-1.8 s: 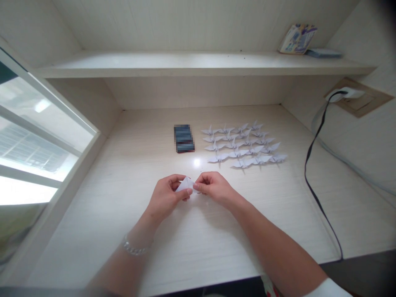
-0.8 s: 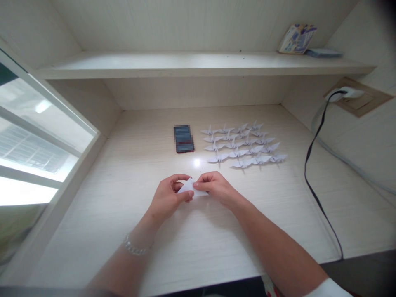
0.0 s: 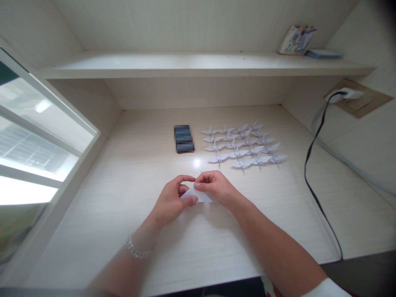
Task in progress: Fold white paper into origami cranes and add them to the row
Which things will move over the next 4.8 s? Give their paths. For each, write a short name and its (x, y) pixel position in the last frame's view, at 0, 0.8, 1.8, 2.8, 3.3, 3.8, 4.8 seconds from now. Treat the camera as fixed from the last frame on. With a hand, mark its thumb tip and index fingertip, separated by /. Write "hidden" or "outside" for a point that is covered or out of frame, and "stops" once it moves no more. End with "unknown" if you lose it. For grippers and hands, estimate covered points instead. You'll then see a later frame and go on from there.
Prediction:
white origami paper: (197, 193) (194, 191) (189, 189) (189, 189) (190, 189) (181, 183) (189, 188)
left hand: (196, 200)/(196, 182) (195, 196)/(193, 181) (190, 182)/(190, 185) (189, 180)/(191, 184) (190, 180)/(189, 185) (182, 175)/(182, 180) (189, 182)/(189, 188)
right hand: (195, 187)/(195, 188) (196, 182)/(195, 187) (195, 187)/(196, 192) (196, 182)/(195, 185) (196, 184)/(197, 188) (202, 179)/(204, 184) (199, 190)/(199, 193)

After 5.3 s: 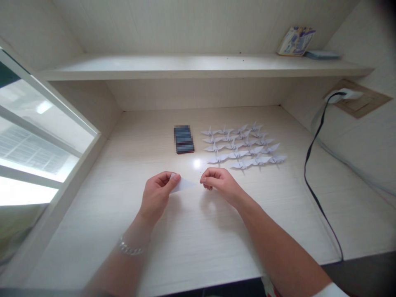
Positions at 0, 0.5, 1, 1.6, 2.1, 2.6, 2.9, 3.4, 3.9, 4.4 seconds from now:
white origami paper: (184, 184) (189, 189) (176, 179) (196, 199) (202, 192) (191, 188) (192, 193) (189, 182) (193, 182) (194, 184)
left hand: (181, 178)/(180, 181) (190, 184)/(189, 187) (175, 174)/(175, 175) (192, 192)/(193, 195) (189, 187)/(190, 189) (187, 181)/(187, 184) (190, 185)/(189, 188) (184, 178)/(185, 178) (192, 186)/(192, 185) (190, 185)/(190, 182)
right hand: (203, 182)/(203, 184) (196, 188)/(195, 190) (201, 182)/(201, 185) (199, 183)/(199, 187) (207, 175)/(209, 180) (203, 179)/(202, 182) (202, 185)/(199, 186) (201, 178)/(200, 177) (198, 181)/(193, 182) (192, 190)/(189, 183)

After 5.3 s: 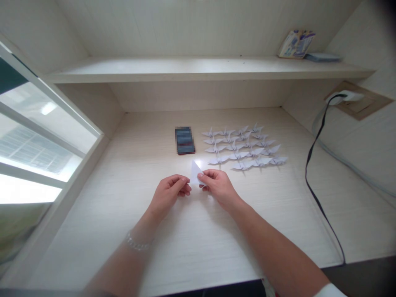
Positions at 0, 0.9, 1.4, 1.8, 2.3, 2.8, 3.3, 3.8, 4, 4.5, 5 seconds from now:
white origami paper: (196, 173) (185, 170) (189, 173) (191, 179) (196, 181) (193, 186) (200, 192) (200, 194) (200, 195) (199, 196) (193, 187)
left hand: (188, 179)/(190, 184) (183, 176)/(183, 176) (187, 179)/(188, 179) (188, 182)/(190, 182) (191, 183)/(193, 181) (187, 180)/(190, 181) (192, 190)/(191, 180) (193, 193)/(193, 182) (194, 193)/(193, 183) (193, 193)/(193, 185) (187, 184)/(186, 181)
right hand: (198, 175)/(198, 180) (199, 177)/(199, 179) (201, 178)/(197, 178) (201, 183)/(197, 182) (198, 187)/(192, 186) (194, 185)/(193, 185) (193, 191)/(195, 185) (194, 193)/(194, 187) (194, 195)/(194, 189) (193, 196)/(194, 189) (199, 182)/(194, 179)

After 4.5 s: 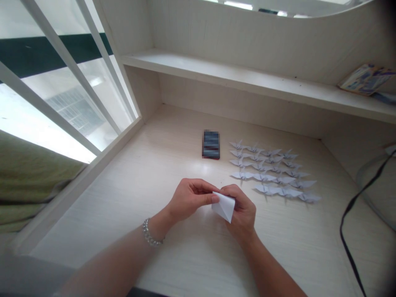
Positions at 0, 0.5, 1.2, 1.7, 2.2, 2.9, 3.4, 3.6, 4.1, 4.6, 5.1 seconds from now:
white origami paper: (224, 205) (219, 194) (221, 193) (221, 192) (220, 194) (220, 191) (219, 188) (219, 187) (219, 187) stops
left hand: (219, 200)/(219, 192) (214, 189)/(212, 185) (217, 194)/(215, 193) (218, 193)/(219, 188) (218, 193)/(220, 190) (215, 188)/(214, 186) stops
right hand: (216, 203)/(220, 197) (227, 191)/(220, 186) (219, 193)/(220, 192) (225, 191)/(225, 191) (223, 192)/(223, 192) (222, 189)/(223, 187) (221, 188)/(221, 184) (221, 189)/(222, 184) (219, 191)/(221, 186) (221, 191)/(221, 185) (222, 190)/(218, 187)

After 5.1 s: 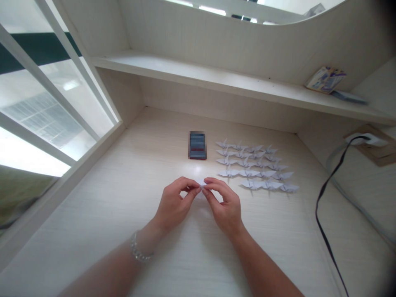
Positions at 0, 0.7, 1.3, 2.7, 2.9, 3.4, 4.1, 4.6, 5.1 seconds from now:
white origami paper: (202, 186) (201, 180) (201, 177) (199, 177) (199, 177) (199, 177) (201, 192) (201, 197) (203, 193)

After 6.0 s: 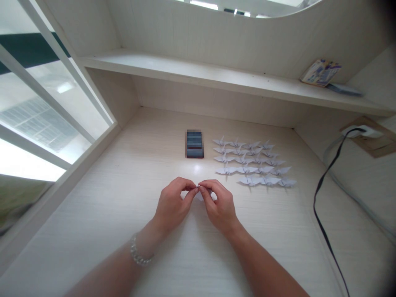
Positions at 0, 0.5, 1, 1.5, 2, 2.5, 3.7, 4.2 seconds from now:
white origami paper: (199, 194) (202, 199) (200, 204) (197, 200) (197, 199) stops
right hand: (203, 189)/(199, 187) (203, 191)/(198, 190) (205, 193)/(199, 192) (204, 194)/(200, 198) (205, 194)/(200, 196) (205, 193)/(201, 197) (206, 193)/(199, 193) (205, 194)/(198, 194)

